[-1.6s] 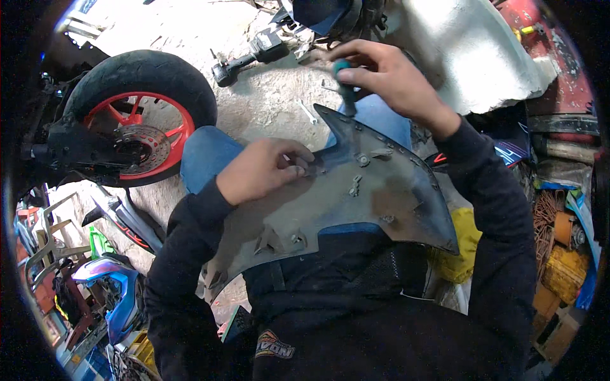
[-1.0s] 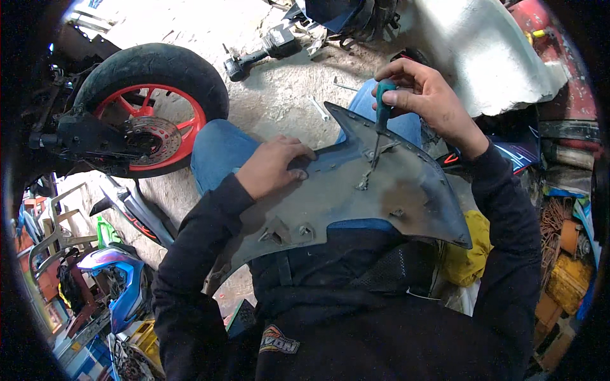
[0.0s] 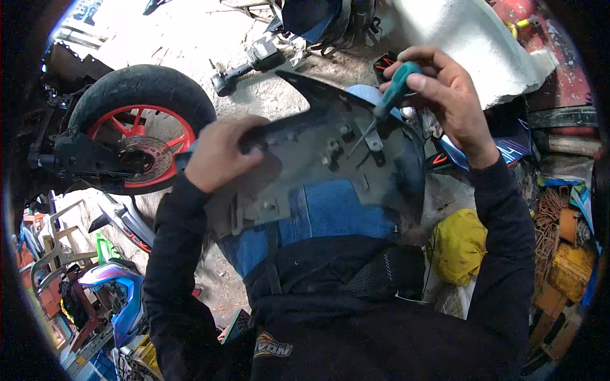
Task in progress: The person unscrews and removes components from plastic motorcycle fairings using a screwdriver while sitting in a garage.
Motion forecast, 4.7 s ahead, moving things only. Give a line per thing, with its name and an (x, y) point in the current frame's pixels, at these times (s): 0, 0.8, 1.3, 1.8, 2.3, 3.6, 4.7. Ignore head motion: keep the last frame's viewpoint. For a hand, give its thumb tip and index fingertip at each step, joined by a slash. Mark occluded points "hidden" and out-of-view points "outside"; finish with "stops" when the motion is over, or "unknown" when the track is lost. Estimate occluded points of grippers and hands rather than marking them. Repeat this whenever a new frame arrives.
teal-handled screwdriver: (382, 110) (425, 127) (434, 193) (429, 196) (434, 168) (419, 165) (428, 161)
dusty grey fairing panel: (305, 157) (273, 111) (326, 142) (333, 145) (333, 176) (327, 176) (327, 176)
left hand: (250, 150)/(259, 121) (217, 109)/(213, 90) (292, 114)/(289, 95) (305, 115)/(302, 97) (306, 146)/(306, 127) (309, 151)/(310, 132) (312, 154)/(319, 132)
right hand: (413, 76)/(398, 57) (423, 138)/(407, 123) (399, 225)/(393, 210) (398, 226)/(388, 221) (387, 185)/(385, 175) (378, 209)/(385, 197) (375, 213)/(388, 203)

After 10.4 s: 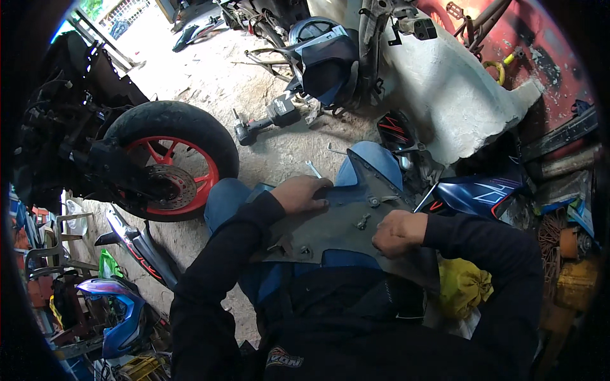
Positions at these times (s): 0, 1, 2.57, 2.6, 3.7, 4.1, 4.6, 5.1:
teal-handled screwdriver: (416, 211) (428, 219) (400, 246) (400, 246) (397, 238) (429, 229) (428, 223) (422, 214)
dusty grey fairing panel: (339, 225) (339, 224) (339, 222) (339, 222) (335, 209) stops
left hand: (324, 204)/(327, 184) (322, 200)/(325, 181) (322, 198)/(324, 180) (322, 198)/(323, 179) (315, 188)/(308, 169) stops
right hand: (388, 247)/(390, 244) (394, 254)/(383, 239) (398, 258)/(396, 242) (396, 257)/(396, 242) (389, 241)/(393, 228) (381, 238)/(386, 229) (380, 237)/(384, 226) (390, 234)/(384, 224)

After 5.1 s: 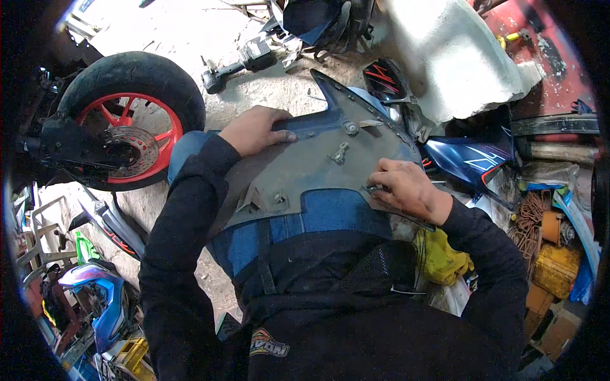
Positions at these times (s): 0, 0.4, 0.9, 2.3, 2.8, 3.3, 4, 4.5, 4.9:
teal-handled screwdriver: (418, 175) (413, 166) (407, 154) (318, 163) (371, 138) (422, 152) (476, 208) (502, 222) (518, 230)
dusty grey fairing panel: (315, 164) (317, 163) (316, 164) (304, 171) (317, 166) (321, 155) (424, 125) (470, 167) (494, 181)
left hand: (294, 138)/(286, 118) (294, 138)/(286, 119) (293, 139)/(286, 118) (295, 139)/(292, 119) (299, 148)/(288, 124) (301, 129)/(290, 104) (336, 63)/(343, 49) (382, 125)/(385, 87) (412, 159)/(412, 118)
right hand: (380, 194)/(374, 182) (380, 192)/(375, 179) (352, 167)/(347, 158) (315, 179)/(298, 168) (366, 152)/(355, 138) (407, 164)/(407, 147) (471, 196)/(471, 184) (497, 238)/(497, 230) (515, 228)/(517, 224)

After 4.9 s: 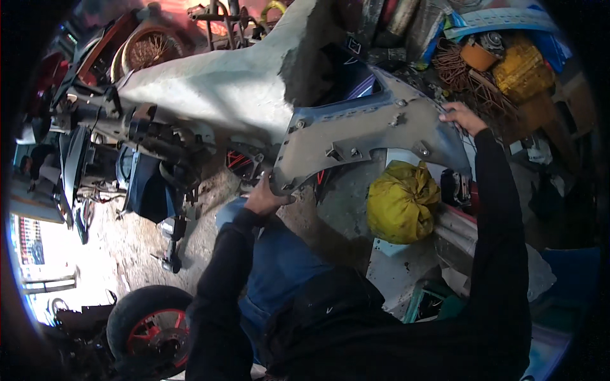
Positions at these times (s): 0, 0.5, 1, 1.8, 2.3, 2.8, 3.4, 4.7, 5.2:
teal-handled screwdriver: (446, 113) (433, 71) (388, 118) (357, 130) (364, 133) (279, 139) (196, 226) (209, 372) outside
dusty grey fairing panel: (367, 129) (359, 106) (354, 97) (337, 96) (343, 100) (320, 118) stops
left hand: (292, 202)/(270, 171) (338, 194)/(312, 183) (347, 172)/(327, 174) (347, 170)/(323, 168) (337, 161)/(325, 158) (272, 160)/(274, 159) (175, 243)/(177, 237) (254, 369)/outside outside
right hand: (441, 117)/(441, 108) (432, 70)/(431, 64) (373, 114)/(375, 116) (352, 132)/(359, 128) (346, 123)/(352, 117) (280, 118)/(282, 120) (204, 229)/(198, 214) (208, 367)/(204, 365) outside/(191, 376)

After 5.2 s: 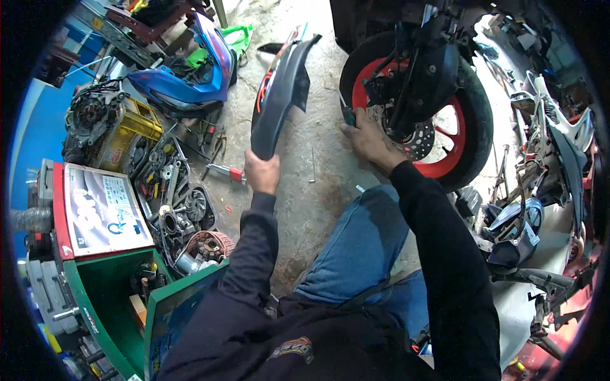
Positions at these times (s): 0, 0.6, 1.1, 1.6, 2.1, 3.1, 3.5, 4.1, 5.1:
teal-handled screwdriver: (347, 111) (343, 107) (363, 87) (534, 56) (577, 171) (572, 295) (522, 329) (452, 332) (439, 303)
long black fairing with red stripes: (283, 90) (319, 156) (346, 123) (432, 34) (566, 92) hidden (540, 289) (462, 295) (420, 264)
left hand: (274, 155)/(257, 151) (309, 233)/(299, 225) (304, 106)/(326, 120) (397, 40)/(375, 26) (544, 182)/(520, 94) (554, 251)/(580, 267) (504, 275)/(523, 299) (423, 287)/(441, 303) (390, 274)/(405, 289)
right hand: (342, 125)/(352, 115) (325, 132)/(329, 123) (360, 116)/(351, 92) (511, 96)/(504, 63) (557, 175)/(560, 166) (577, 291)/(584, 274) (523, 313)/(523, 302) (442, 331)/(435, 332) (437, 310)/(440, 304)

